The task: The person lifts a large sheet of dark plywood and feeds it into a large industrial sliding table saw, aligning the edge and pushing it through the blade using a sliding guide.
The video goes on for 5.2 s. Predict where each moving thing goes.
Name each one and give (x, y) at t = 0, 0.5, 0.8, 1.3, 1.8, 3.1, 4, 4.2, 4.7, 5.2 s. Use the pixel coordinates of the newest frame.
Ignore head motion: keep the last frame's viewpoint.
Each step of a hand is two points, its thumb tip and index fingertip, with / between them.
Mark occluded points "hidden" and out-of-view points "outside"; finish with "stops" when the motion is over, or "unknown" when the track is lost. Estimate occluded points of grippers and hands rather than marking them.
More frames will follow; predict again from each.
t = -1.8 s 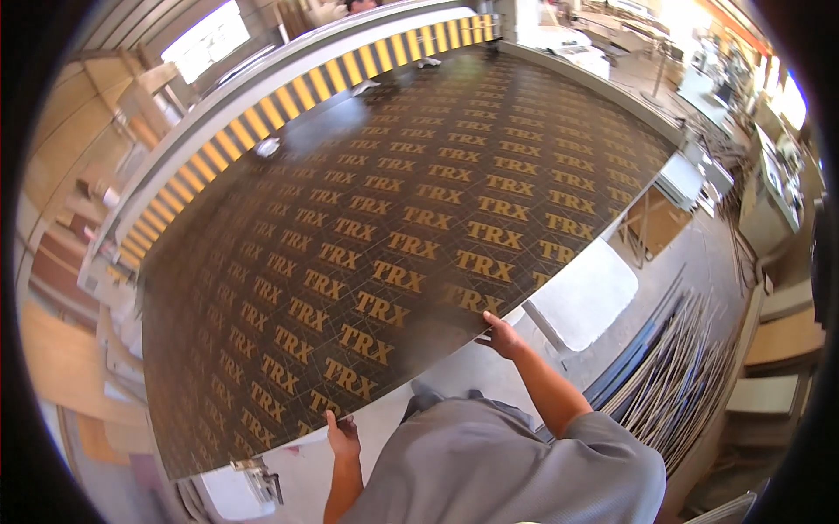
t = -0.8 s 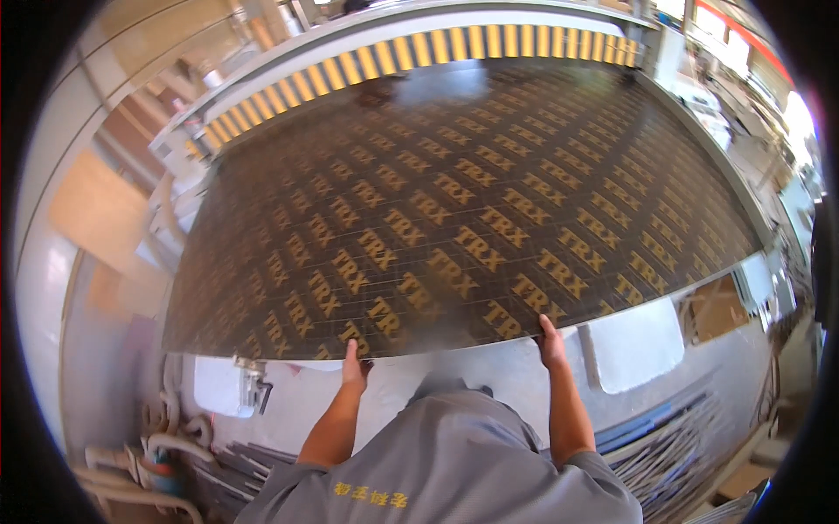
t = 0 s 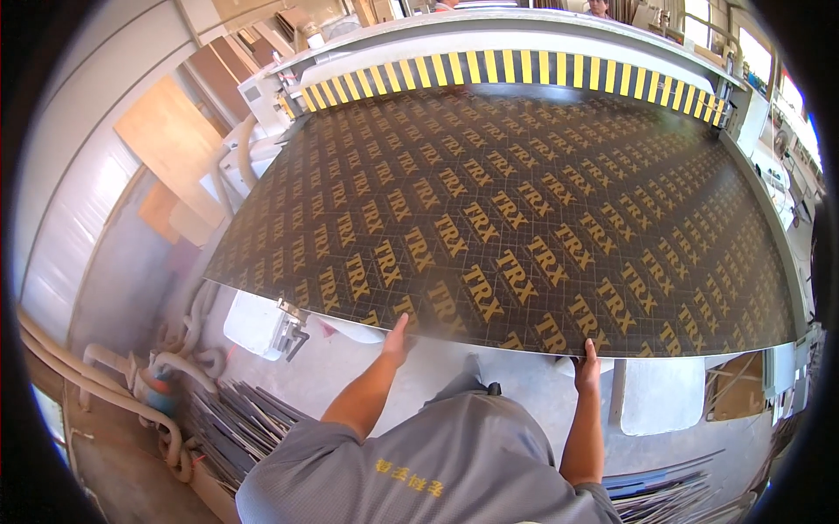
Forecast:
large dark plywood sheet with gold TRX print: (490, 199) (498, 204) (501, 199) (509, 189) (532, 182) (544, 186) (559, 179) stops
left hand: (417, 323)/(413, 318) (412, 316)/(411, 323) (410, 318)/(412, 319) (405, 319)/(416, 326) (400, 318)/(411, 326) stops
right hand: (590, 340)/(585, 333) (589, 341)/(584, 335) (589, 343)/(585, 338) (588, 346)/(584, 341) (584, 348)/(579, 344) stops

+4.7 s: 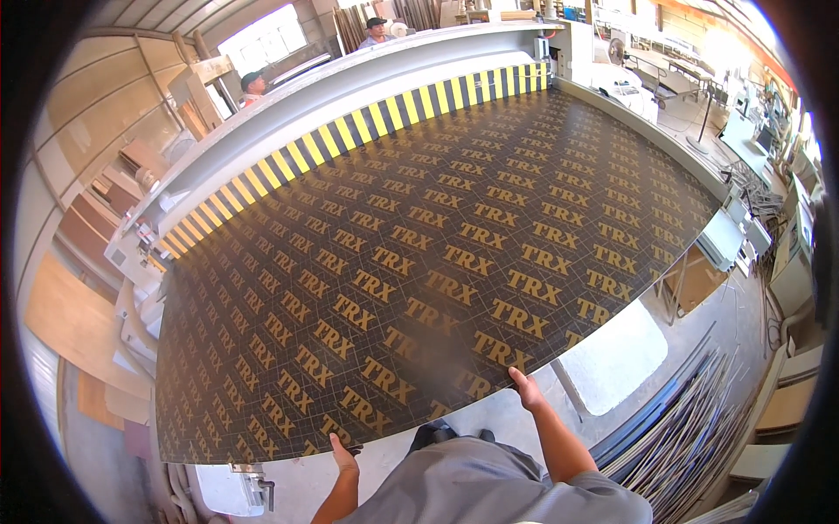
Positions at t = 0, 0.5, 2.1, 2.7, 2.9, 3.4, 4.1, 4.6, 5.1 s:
large dark plywood sheet with gold TRX print: (396, 244) (394, 244) (395, 245) (395, 243) (392, 244) (427, 269) stops
left hand: (329, 431)/(344, 430) (331, 431)/(347, 430) (331, 430)/(345, 430) (330, 430)/(344, 429) (329, 429)/(344, 428) (299, 417)/(306, 417) (316, 396)/(306, 384) (327, 406)/(319, 392) (336, 416)/(328, 402)
right hand: (513, 367)/(505, 366) (512, 368)/(507, 364) (513, 368)/(508, 363) (513, 367)/(508, 364) (513, 365)/(506, 365) (523, 362)/(516, 355) (524, 348)/(521, 337) (508, 342)/(515, 318) (513, 344)/(517, 326)

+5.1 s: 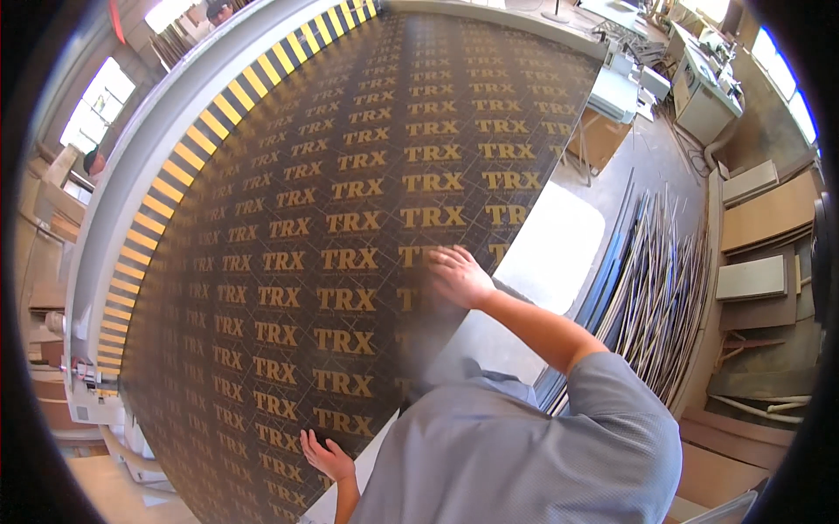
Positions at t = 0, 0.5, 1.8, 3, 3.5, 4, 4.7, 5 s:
large dark plywood sheet with gold TRX print: (312, 233) (300, 234) (296, 218) (309, 122) (388, 80) stops
left hand: (325, 439)/(310, 431) (329, 441)/(315, 433) (331, 435)/(315, 432) (415, 251)/(401, 234) (645, 256)/(644, 237) (623, 200)/(611, 191) (621, 209)/(610, 205) (624, 212)/(613, 208)
right hand: (440, 285)/(435, 264) (481, 276)/(465, 286) (451, 283)/(447, 268) (554, 385)/(544, 379) (657, 471)/(647, 472) (694, 405)/(686, 410) (721, 367)/(717, 376) (720, 366)/(717, 372)

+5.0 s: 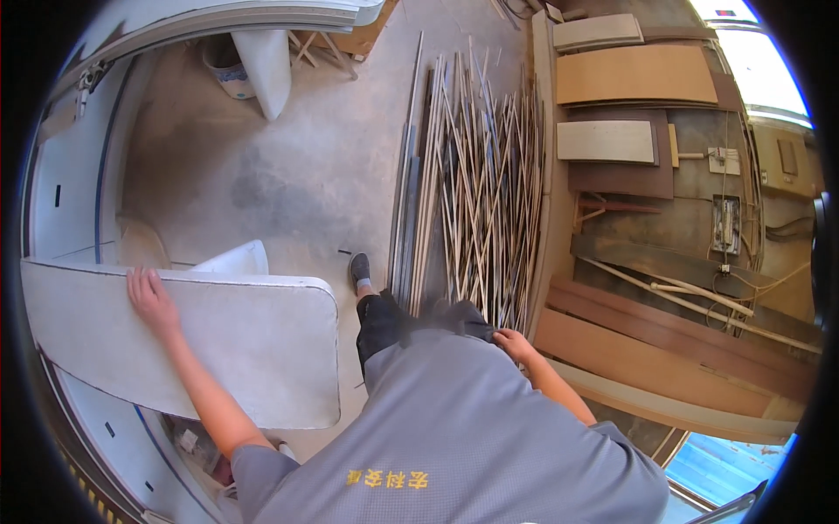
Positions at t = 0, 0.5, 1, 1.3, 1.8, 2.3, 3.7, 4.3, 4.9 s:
left hand: (152, 272)/(146, 268) (155, 270)/(151, 270) (157, 269)/(154, 269) (152, 276)/(138, 274) (157, 293)/(139, 293) (165, 296)/(145, 295) (66, 294)/(57, 297) (40, 265)/(34, 267) (38, 255)/(35, 257)
right hand: (495, 332)/(496, 334) (502, 281)/(501, 280) (487, 258)/(487, 258) (461, 209)/(458, 198) (262, 25)/(250, 3) (209, 29)/(203, 6) (84, 75)/(88, 57) (88, 68)/(93, 49) (99, 59)/(103, 43)

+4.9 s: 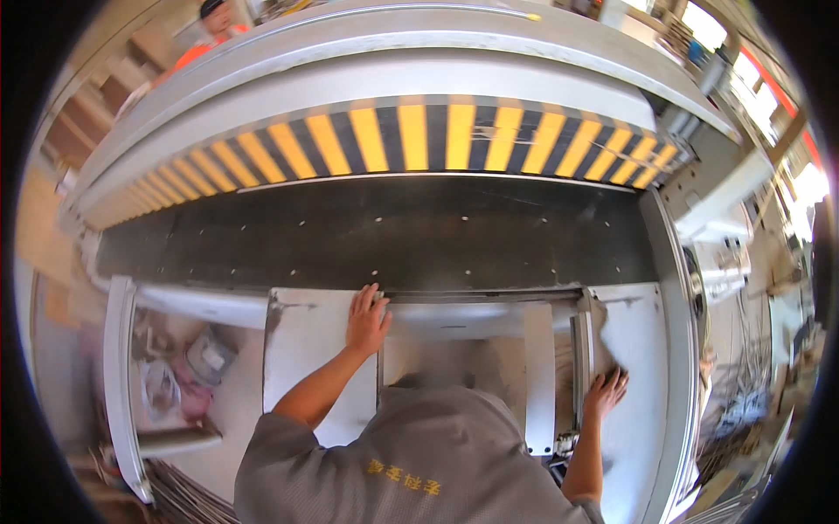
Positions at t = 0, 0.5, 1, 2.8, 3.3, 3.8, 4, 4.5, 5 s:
left hand: (388, 313)/(385, 299) (387, 311)/(382, 296) (384, 311)/(377, 289) (380, 312)/(375, 289) (374, 311)/(369, 286) (368, 307)/(362, 281) stops

